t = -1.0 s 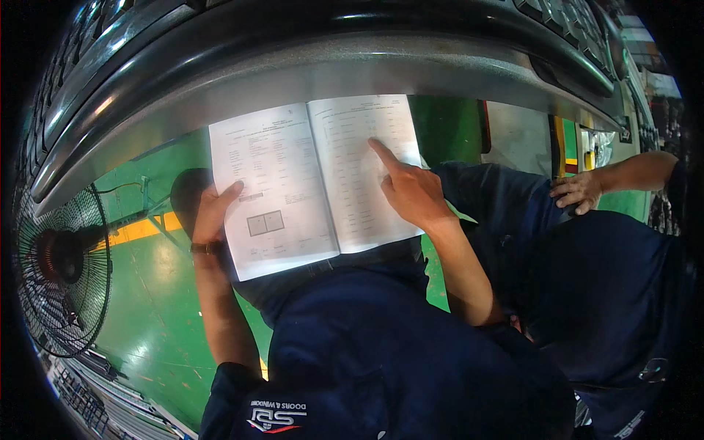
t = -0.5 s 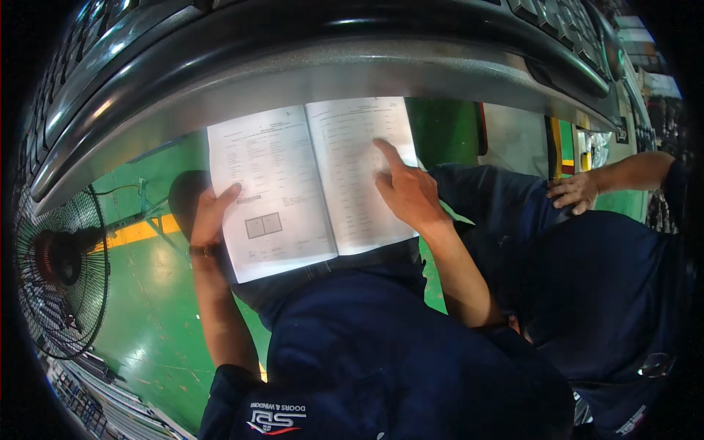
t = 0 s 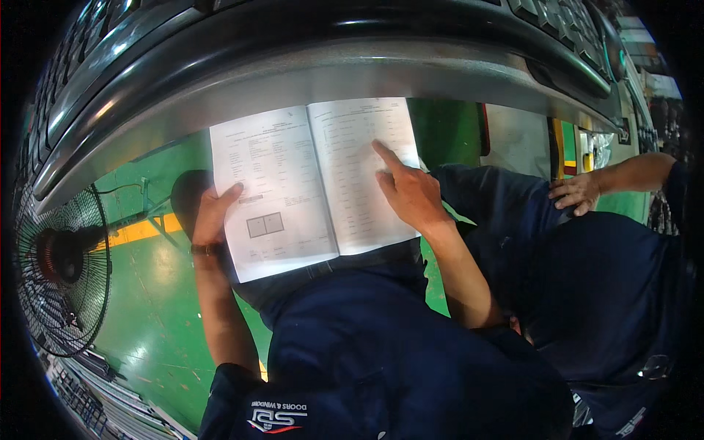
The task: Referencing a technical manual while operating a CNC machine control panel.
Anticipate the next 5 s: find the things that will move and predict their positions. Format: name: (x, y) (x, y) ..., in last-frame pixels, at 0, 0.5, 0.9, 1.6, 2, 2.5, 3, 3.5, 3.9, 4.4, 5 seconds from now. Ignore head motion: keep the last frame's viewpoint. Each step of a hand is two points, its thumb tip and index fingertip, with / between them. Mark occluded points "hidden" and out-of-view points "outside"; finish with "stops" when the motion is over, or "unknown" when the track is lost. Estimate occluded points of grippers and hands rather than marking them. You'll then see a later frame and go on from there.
open white technical manual: (322, 184) (323, 184) (322, 183) (322, 185) (322, 185) (323, 186) (324, 186) (324, 187) (324, 187) (327, 185) (345, 181)
left hand: (239, 186)/(244, 180) (239, 189)/(245, 181) (238, 188)/(244, 181) (238, 189)/(244, 180) (238, 189)/(243, 181) (239, 188)/(245, 181) (242, 188)/(246, 181) (240, 188)/(246, 181) (240, 188)/(246, 181) (245, 187)/(251, 181) (322, 186)/(310, 165)
right hand: (382, 177)/(382, 144) (380, 178)/(383, 145) (379, 178)/(383, 145) (386, 175)/(396, 144) (396, 167)/(396, 144) (402, 158)/(394, 145) (398, 144)/(406, 136) (391, 139)/(393, 129) (390, 137)/(391, 131) (392, 137)/(390, 133) (403, 144)/(401, 138)

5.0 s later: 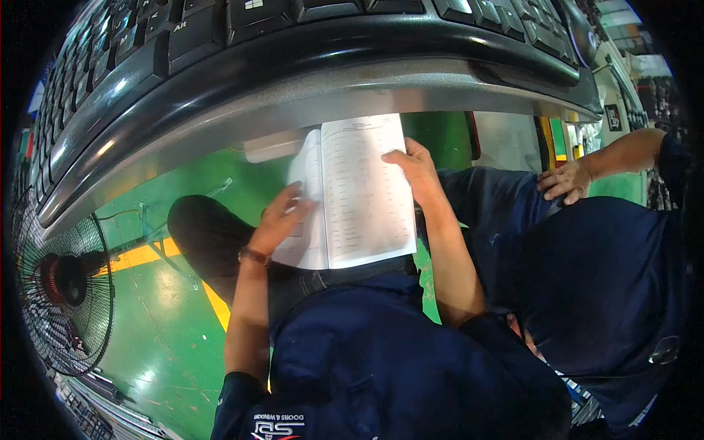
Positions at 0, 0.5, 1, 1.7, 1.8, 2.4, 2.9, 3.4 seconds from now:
left hand: (309, 204)/(297, 184) (348, 173)/(314, 120) (364, 145)/(345, 124) (364, 137)/(343, 122) (364, 137)/(344, 122) (366, 132)/(346, 121) (360, 127)/(341, 120) (361, 125)/(343, 120)
right hand: (384, 156)/(382, 150) (414, 166)/(413, 155) (415, 165)/(414, 154) (416, 213)/(409, 175) (417, 217)/(409, 176) (420, 204)/(410, 171) (407, 196)/(396, 196) (409, 199)/(398, 198)

